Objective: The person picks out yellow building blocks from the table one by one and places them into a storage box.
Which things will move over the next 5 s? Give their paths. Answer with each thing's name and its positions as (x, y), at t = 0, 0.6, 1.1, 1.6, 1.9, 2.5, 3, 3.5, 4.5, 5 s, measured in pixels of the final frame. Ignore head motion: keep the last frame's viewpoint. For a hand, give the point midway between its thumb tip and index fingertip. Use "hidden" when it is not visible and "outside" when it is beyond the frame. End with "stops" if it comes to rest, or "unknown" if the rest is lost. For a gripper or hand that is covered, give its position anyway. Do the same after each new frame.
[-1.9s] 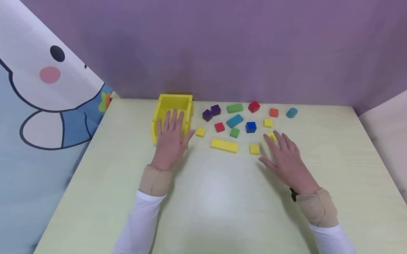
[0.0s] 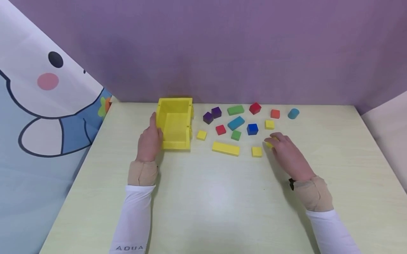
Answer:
small yellow square block: (270, 144) (265, 136) (241, 130) (216, 125) (203, 124) (181, 126) (178, 129) hidden hidden (183, 138)
right hand: (268, 148) (263, 140) (239, 132) (213, 127) (201, 125) (179, 129) (176, 134) (177, 138) (172, 136) (182, 129)

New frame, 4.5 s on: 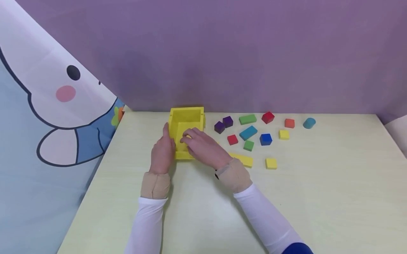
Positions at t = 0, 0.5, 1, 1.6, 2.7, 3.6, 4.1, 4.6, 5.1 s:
small yellow square block: (213, 145) (213, 145) (213, 145) (212, 146) (211, 140) (202, 136) (192, 139) (185, 145) hidden
right hand: (183, 146) (194, 138) (207, 142) (210, 149) (207, 141) (199, 138) (189, 141) (180, 147) (180, 150)

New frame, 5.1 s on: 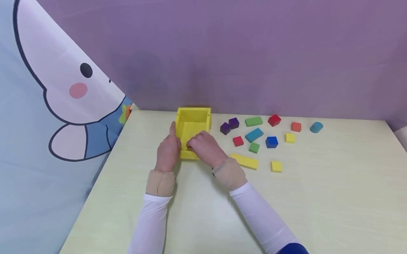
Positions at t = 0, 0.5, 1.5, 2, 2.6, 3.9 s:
long yellow rectangular block: (245, 162) (245, 162) (245, 162) (245, 162) (245, 168) (207, 149)
right hand: (187, 150) (186, 147) (224, 154) (232, 160) (235, 162) (203, 145)

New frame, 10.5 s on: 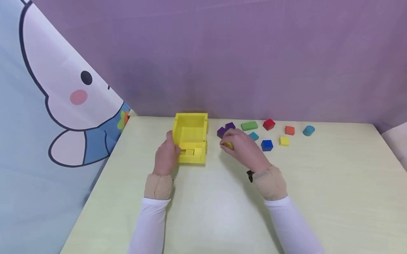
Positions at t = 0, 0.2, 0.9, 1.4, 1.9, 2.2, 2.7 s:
small yellow square block: (228, 145) (219, 142) (198, 135) (192, 136) (190, 138) (190, 139) (197, 137)
right hand: (219, 148) (210, 144) (192, 138) (186, 139) (186, 141) (187, 141) (190, 136)

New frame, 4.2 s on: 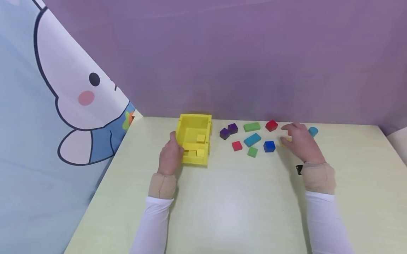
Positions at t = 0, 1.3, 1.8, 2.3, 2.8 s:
small yellow square block: (289, 139) (283, 135) (268, 129) (251, 128) (230, 129)
right hand: (280, 135) (279, 138) (264, 132) (247, 131) (225, 131)

